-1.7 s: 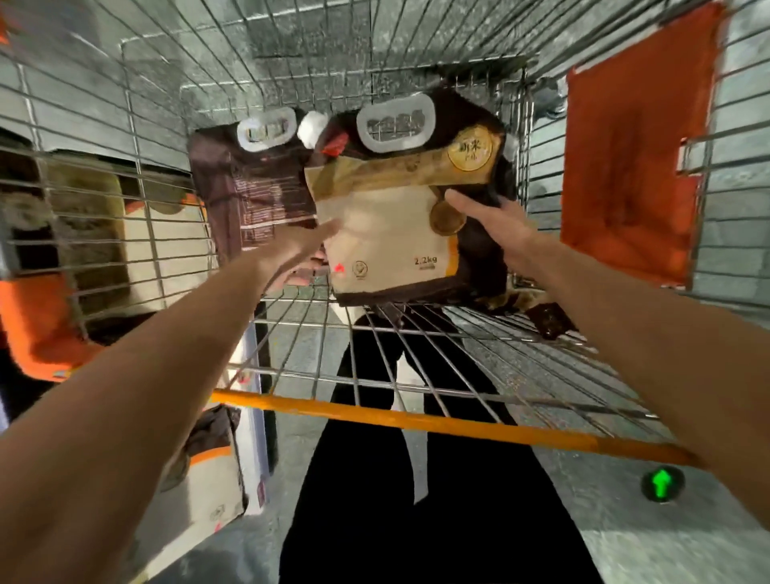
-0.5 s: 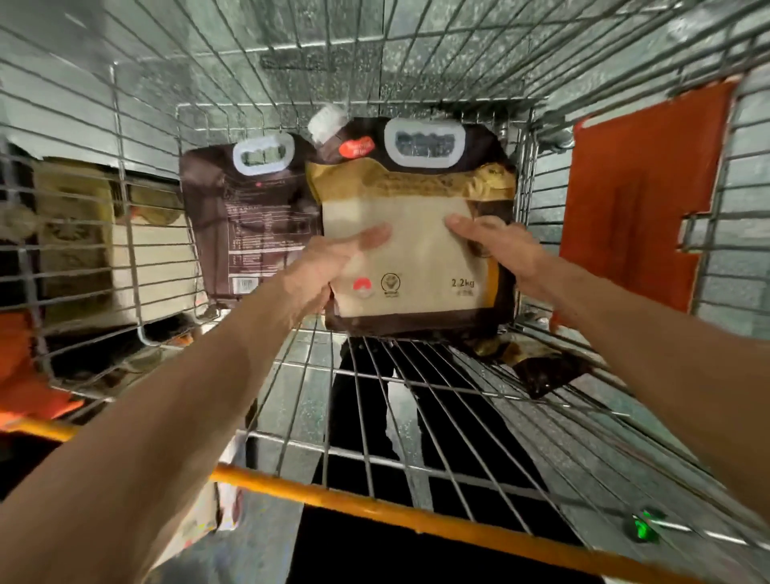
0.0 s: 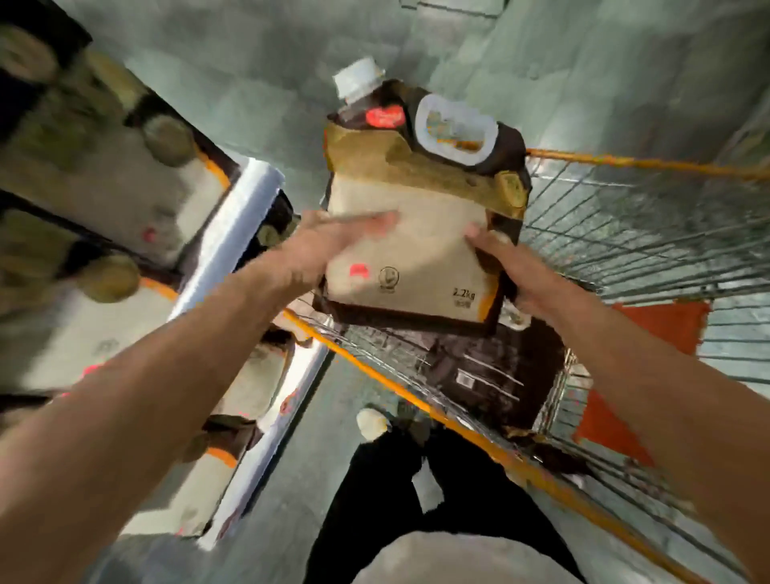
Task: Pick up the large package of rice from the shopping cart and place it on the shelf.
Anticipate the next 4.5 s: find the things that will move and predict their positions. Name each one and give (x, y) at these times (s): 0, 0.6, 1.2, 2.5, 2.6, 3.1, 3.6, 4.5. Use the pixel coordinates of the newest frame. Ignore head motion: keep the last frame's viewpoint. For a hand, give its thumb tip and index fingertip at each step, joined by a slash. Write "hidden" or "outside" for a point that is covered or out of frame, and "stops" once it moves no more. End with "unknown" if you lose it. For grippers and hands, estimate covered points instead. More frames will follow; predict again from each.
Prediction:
brown and cream rice bag with white handle: (423, 214) outside hidden hidden hidden hidden hidden hidden
left hand: (404, 226)/(391, 230) outside unknown
right hand: (456, 232)/(452, 238) outside unknown

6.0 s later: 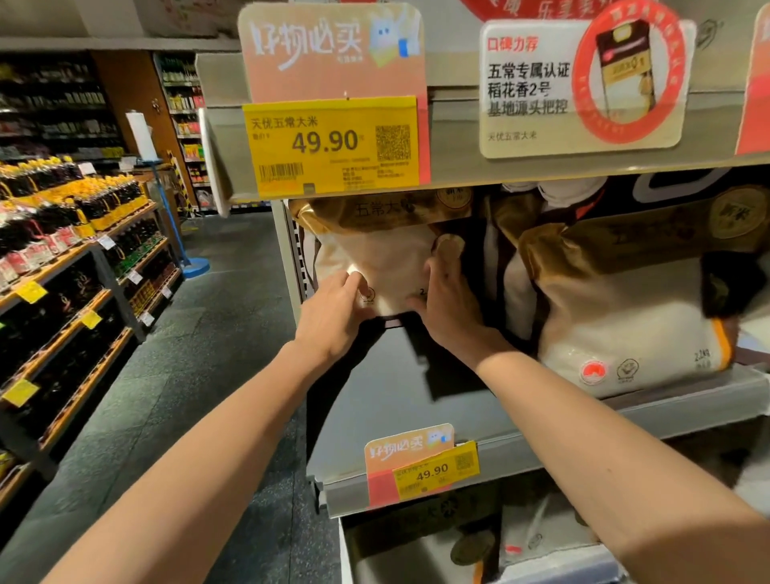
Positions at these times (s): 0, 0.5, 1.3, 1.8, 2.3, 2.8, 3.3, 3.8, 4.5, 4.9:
left hand: (372, 315)/(359, 293) (416, 340)/(420, 326) outside outside outside outside outside outside outside outside
right hand: (408, 296)/(423, 264) (491, 366)/(472, 337) outside outside outside outside outside outside outside outside

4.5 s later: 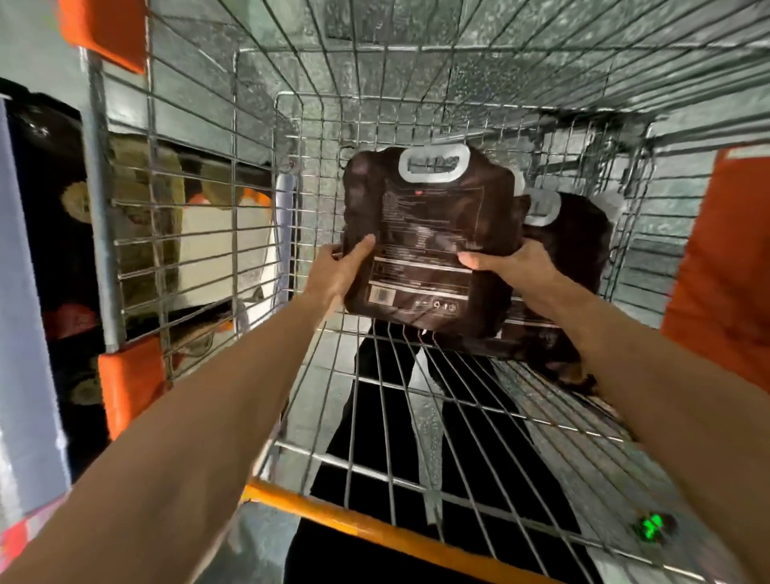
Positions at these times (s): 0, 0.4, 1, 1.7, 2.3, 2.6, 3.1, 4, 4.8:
brown and cream rice bag with white handle: (430, 241) (433, 235) (430, 229) (409, 233) (512, 268) (507, 262) (505, 262) hidden hidden
left hand: (376, 237)/(355, 250) (380, 240)/(370, 254) (401, 244)/(404, 254) (419, 264)/(395, 224) (460, 261)/(437, 242) (482, 254)/(415, 238) (460, 265)/(438, 274) unknown
right hand: (458, 258)/(471, 243) (462, 253)/(461, 247) (487, 237)/(473, 246) (440, 242)/(433, 247) (550, 292)/(534, 299) (522, 294)/(527, 294) (536, 279)/(539, 276) unknown

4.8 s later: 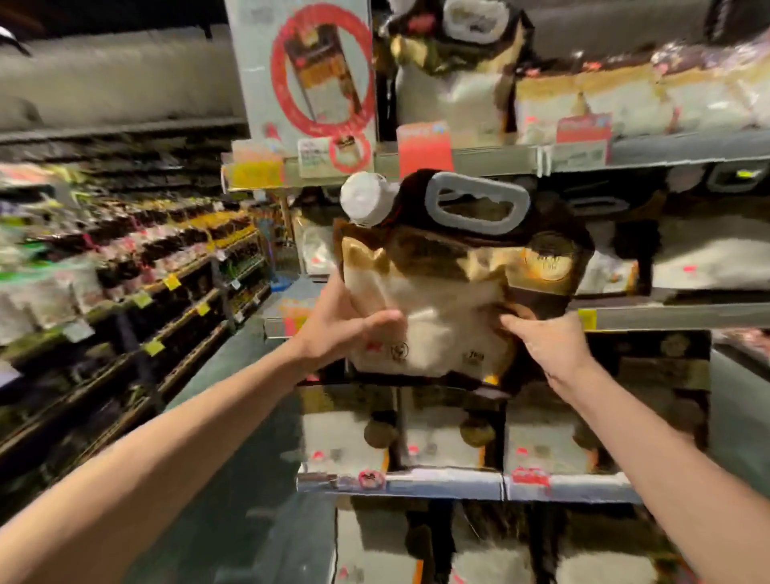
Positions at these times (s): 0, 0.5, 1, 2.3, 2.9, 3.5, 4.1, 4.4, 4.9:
brown and cream rice bag with white handle: (448, 289) (323, 225) (300, 249) (293, 238) (308, 236) (310, 236) (305, 235) (293, 238) hidden
left hand: (390, 321)/(373, 285) (282, 246)/(254, 214) (263, 269)/(261, 252) (289, 271)/(267, 241) (311, 269)/(286, 239) (313, 276)/(310, 243) (308, 275)/(315, 258) (348, 298)/(353, 292) (584, 570)/(585, 580)
right hand: (492, 319)/(499, 306) (355, 242)/(375, 218) (349, 266)/(362, 253) (314, 229)/(361, 216) (327, 225)/(376, 212) (338, 282)/(351, 223) (345, 276)/(364, 261) (397, 297)/(400, 298) outside

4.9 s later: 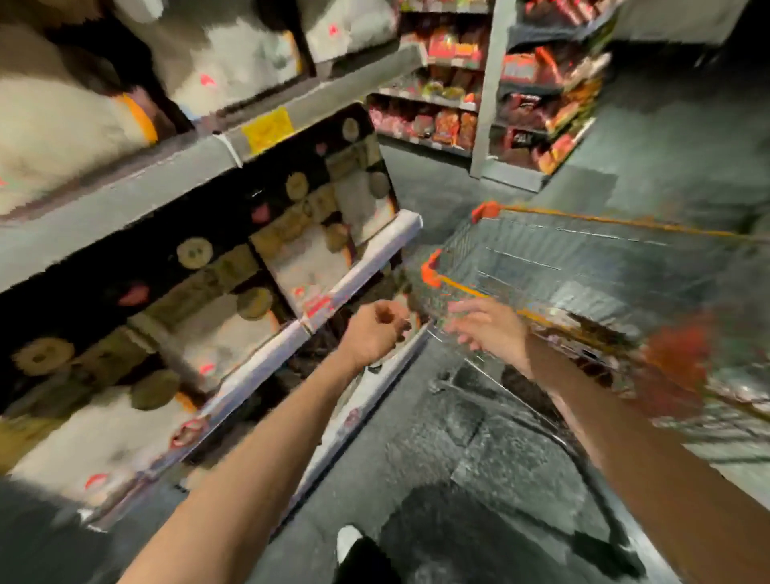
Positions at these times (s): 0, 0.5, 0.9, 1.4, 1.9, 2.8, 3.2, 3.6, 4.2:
brown and cream rice bag with white handle: (571, 355) (571, 355) (571, 355) (559, 367) (558, 370) (561, 347) (526, 306) (495, 288) (544, 329)
left hand: (399, 321)/(404, 326) (526, 305)/(530, 305) (540, 317)/(542, 321) (533, 355)/(521, 355) (541, 357)/(518, 365) (558, 333)/(534, 357) (517, 300)/(507, 303) (493, 286)/(478, 285) (507, 328)/(502, 330)
right hand: (454, 328)/(452, 317) (590, 325)/(589, 318) (594, 353)/(599, 357) (580, 383)/(595, 398) (575, 378)/(587, 399) (577, 363)/(589, 369) (539, 323)/(544, 324) (502, 309)/(504, 323) (578, 334)/(548, 333)

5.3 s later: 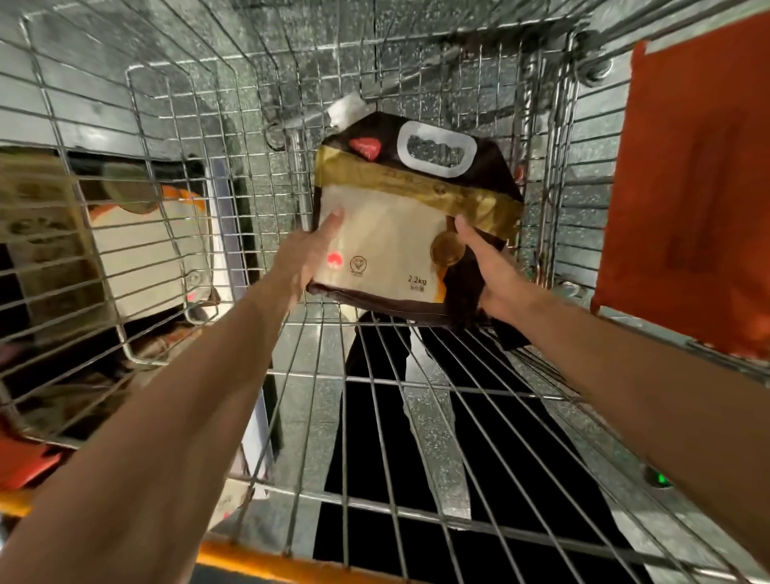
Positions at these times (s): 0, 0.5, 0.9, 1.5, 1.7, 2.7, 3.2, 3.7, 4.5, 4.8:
brown and cream rice bag with white handle: (411, 223) (407, 218) (406, 219) (176, 192) hidden hidden hidden hidden hidden hidden
left hand: (343, 202)/(329, 239) (361, 193)/(349, 215) (388, 217)/(371, 226) (23, 376)/(42, 348) unknown
right hand: (447, 215)/(445, 234) (451, 212)/(449, 232) (435, 236)/(444, 247) (375, 244)/(352, 222) unknown

